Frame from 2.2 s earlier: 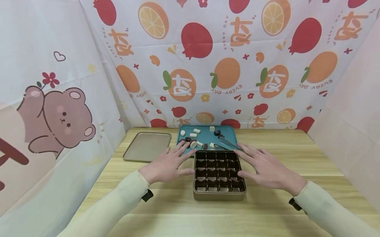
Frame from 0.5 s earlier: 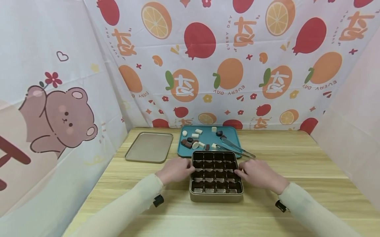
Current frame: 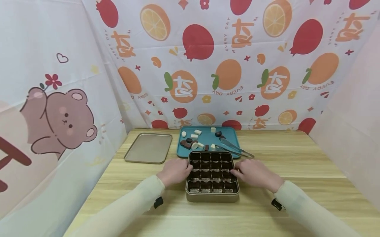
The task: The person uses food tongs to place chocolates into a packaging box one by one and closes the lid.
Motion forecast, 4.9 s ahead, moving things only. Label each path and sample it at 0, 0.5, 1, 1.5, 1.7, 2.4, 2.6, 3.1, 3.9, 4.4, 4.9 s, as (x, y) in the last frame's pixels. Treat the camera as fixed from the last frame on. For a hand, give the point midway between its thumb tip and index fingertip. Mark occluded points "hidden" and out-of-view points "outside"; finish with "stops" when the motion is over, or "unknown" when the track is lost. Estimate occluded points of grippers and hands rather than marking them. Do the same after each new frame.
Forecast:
square chocolate tin with compartments: (212, 176) (206, 176) (199, 176) (195, 176) stops
metal food tongs: (234, 148) (234, 148) (234, 148) (234, 148) (234, 148) (230, 148) (230, 147) (231, 144) (225, 143) (223, 153) (227, 139)
dark chocolate piece: (223, 138) (223, 138) (223, 138) (223, 138) (223, 138) (223, 138) (223, 138) (223, 138) (215, 140) (210, 161) (210, 161)
left hand: (177, 169) (172, 170) (166, 170) (162, 170) stops
right hand: (226, 175) (221, 175) (215, 175) (215, 169) (221, 163) (226, 152) (229, 156) (229, 152) (224, 148) (222, 158) (226, 147)

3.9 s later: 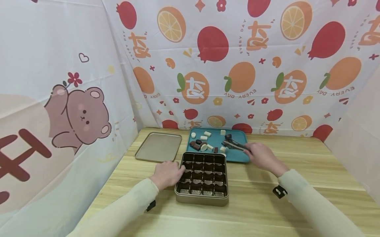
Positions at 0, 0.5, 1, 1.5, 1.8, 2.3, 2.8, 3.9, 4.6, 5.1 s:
metal food tongs: (237, 146) (234, 156) (239, 142) (235, 141) (235, 139) (230, 149) (223, 157) (226, 146) (225, 142) (220, 143)
dark chocolate piece: (225, 143) (219, 163) stops
round dark chocolate: (229, 136) (229, 136) (229, 136) (229, 136) (227, 137) (217, 148) (209, 157) (209, 162) stops
brown rectangular chocolate: (216, 150) (216, 150) (216, 150) (216, 150) (216, 150) (216, 150) (216, 150) (216, 150) (215, 149) (208, 149)
right hand: (234, 151) (232, 161) (236, 150) (231, 149) (232, 148) (228, 158) (220, 163) (221, 148) (220, 143) (217, 143)

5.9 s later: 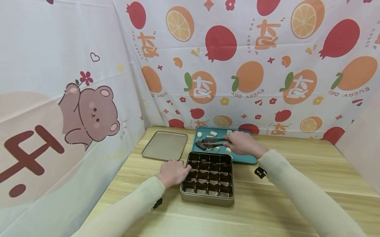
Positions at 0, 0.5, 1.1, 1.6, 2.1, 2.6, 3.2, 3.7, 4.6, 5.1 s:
metal food tongs: (216, 143) (212, 142) (208, 144) (209, 145) (204, 148) (214, 140) (236, 143) (245, 155) (244, 150) (242, 164)
brown square chocolate: (203, 147) (203, 147) (203, 147) (199, 146) (193, 150) (194, 159) stops
white teardrop chocolate: (231, 155) (231, 155) (231, 155) (231, 155) (231, 155) (231, 155) (231, 155) (231, 155) (231, 150) (226, 172)
right hand: (213, 142) (208, 145) (206, 148) (205, 146) (201, 147) (212, 145) (231, 147) (238, 156) (240, 152) (238, 166)

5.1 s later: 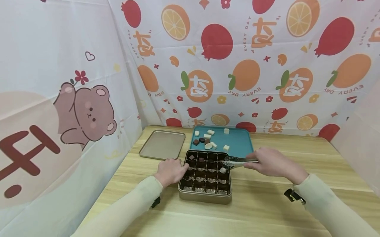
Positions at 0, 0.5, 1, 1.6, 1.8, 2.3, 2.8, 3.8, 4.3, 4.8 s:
metal food tongs: (239, 162) (242, 147) (237, 148) (235, 149) (232, 150) (232, 148) (234, 148) (227, 156) (227, 153) (226, 146)
small white chocolate: (226, 147) (226, 147) (225, 147) (218, 149) (219, 148) (219, 148) (224, 146) (214, 158) (212, 170) (212, 170)
right hand: (235, 164) (236, 152) (232, 153) (230, 153) (228, 155) (226, 150) (229, 154) (224, 158) (221, 155) (221, 150)

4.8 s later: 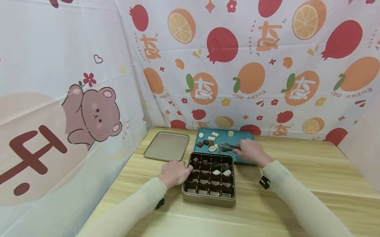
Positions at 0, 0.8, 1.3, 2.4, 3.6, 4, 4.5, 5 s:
metal food tongs: (230, 148) (233, 146) (221, 163) (220, 148) (212, 156) (211, 159) (221, 147) (221, 144)
white rectangular chocolate: (217, 147) (218, 142) (204, 163) (205, 169) stops
white oval chocolate: (213, 148) (213, 148) (213, 148) (212, 149) (198, 157) (195, 170) stops
right hand: (225, 152) (227, 149) (219, 165) (218, 150) (209, 158) (206, 160) (216, 149) (217, 147)

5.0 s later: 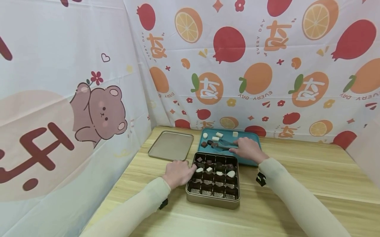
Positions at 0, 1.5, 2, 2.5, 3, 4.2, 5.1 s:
metal food tongs: (226, 145) (238, 157) (243, 173) (230, 147) (220, 142) (228, 149) (230, 154)
brown ridged chocolate: (214, 145) (225, 158) (230, 181) (230, 185) stops
dark oval chocolate: (210, 142) (210, 142) (210, 142) (210, 142) (210, 142) (215, 149) (219, 183)
right hand: (221, 147) (233, 158) (238, 174) (224, 149) (216, 144) (225, 151) (225, 156)

